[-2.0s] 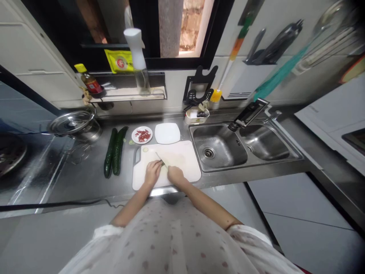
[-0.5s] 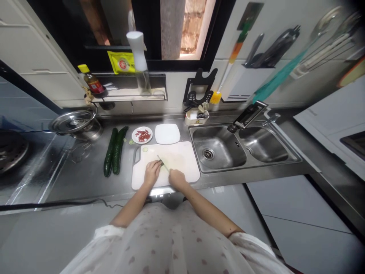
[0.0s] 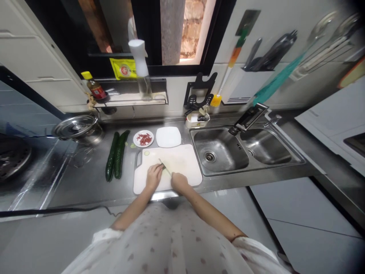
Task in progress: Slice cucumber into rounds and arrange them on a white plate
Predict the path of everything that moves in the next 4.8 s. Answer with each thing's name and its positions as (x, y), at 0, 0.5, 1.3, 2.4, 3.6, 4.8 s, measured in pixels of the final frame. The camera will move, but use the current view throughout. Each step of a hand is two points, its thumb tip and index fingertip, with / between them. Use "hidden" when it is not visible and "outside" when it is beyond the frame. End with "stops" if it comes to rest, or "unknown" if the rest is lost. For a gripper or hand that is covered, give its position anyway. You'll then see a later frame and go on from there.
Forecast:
kitchen knife: (167, 169) (168, 170) (171, 167) (174, 175) (179, 171) (175, 170)
thin cucumber slice: hidden hidden (171, 168) (167, 171) (146, 152) (147, 153)
left hand: (161, 169)/(164, 166) (161, 169)/(164, 166) (158, 172)/(159, 167) (166, 168)/(167, 168) (146, 153)/(148, 153) (160, 171)/(161, 167)
right hand: (174, 178)/(172, 178) (175, 177)/(173, 177) (180, 173)/(178, 170) (181, 181)/(179, 172) (188, 179)/(186, 170) (182, 177)/(182, 172)

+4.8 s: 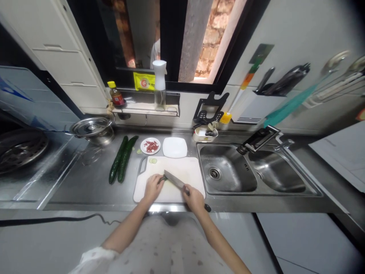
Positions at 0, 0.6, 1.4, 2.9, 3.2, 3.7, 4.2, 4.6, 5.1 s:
kitchen knife: (177, 183) (174, 178) (169, 177) (168, 176) (169, 178) (168, 176) (167, 175) (168, 178) (166, 174)
right hand: (185, 191)/(184, 185) (181, 186)/(180, 188) (175, 183)/(175, 185) (174, 185)/(172, 184) (175, 187)/(174, 187) (174, 186)/(172, 184) (173, 183)/(171, 183) (175, 187)/(173, 187) (173, 183)/(171, 184)

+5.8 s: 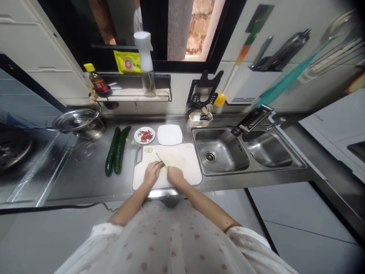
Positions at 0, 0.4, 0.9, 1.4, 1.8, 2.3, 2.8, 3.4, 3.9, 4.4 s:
kitchen knife: (163, 163) (165, 166) (163, 163) (167, 167) (163, 163) (163, 164) (167, 168) (165, 165) (172, 172) (173, 173)
right hand: (171, 171)/(168, 172) (173, 174)/(170, 175) (171, 172)/(169, 172) (175, 177)/(172, 177) (170, 172)/(168, 171) (170, 172)/(168, 171) (175, 178)/(172, 177) (172, 174)/(170, 173) (179, 179)/(178, 179) (183, 177)/(180, 172)

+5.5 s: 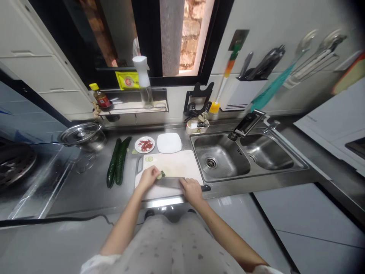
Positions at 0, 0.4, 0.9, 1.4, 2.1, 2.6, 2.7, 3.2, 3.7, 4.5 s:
kitchen knife: (173, 183) (176, 180) (179, 180) (179, 179) (173, 170) (167, 172) (166, 172) (165, 172) (164, 170) (165, 173)
thin cucumber slice: (159, 175) (148, 160) (148, 156) (148, 157) stops
left hand: (159, 172)/(157, 174) (152, 162)/(150, 162) (150, 158)/(150, 157) (150, 158)/(151, 159) (159, 174)/(160, 172) (160, 176)/(163, 172) stops
right hand: (184, 186)/(181, 181) (187, 186)/(184, 179) (190, 187)/(187, 180) (191, 185)/(187, 179) (179, 177)/(179, 180) (173, 179)/(173, 180) (172, 179)/(172, 180) (172, 179)/(171, 180) (170, 178)/(169, 177) (173, 181)/(171, 181)

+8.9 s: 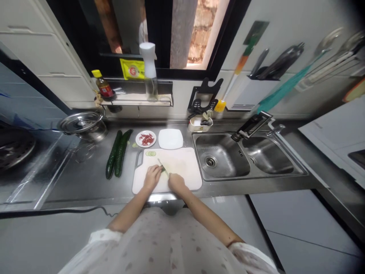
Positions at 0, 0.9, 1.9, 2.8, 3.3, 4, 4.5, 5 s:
kitchen knife: (165, 170) (167, 171) (168, 173) (166, 170) (170, 177) (174, 169) (176, 175) (174, 175)
thin cucumber slice: hidden hidden hidden hidden hidden (171, 164) (174, 172) (163, 164)
left hand: (160, 170)/(163, 167) (160, 170)/(163, 167) (160, 171)/(163, 167) (160, 171)/(163, 167) (160, 170)/(162, 167) (154, 167)/(156, 163) (168, 169)/(168, 166) (161, 163)/(161, 163)
right hand: (172, 178)/(170, 178) (174, 182)/(172, 181) (175, 184)/(173, 183) (173, 180)/(171, 180) (178, 186)/(176, 186) (186, 178)/(183, 168) (185, 181)/(182, 171) (187, 183)/(183, 173)

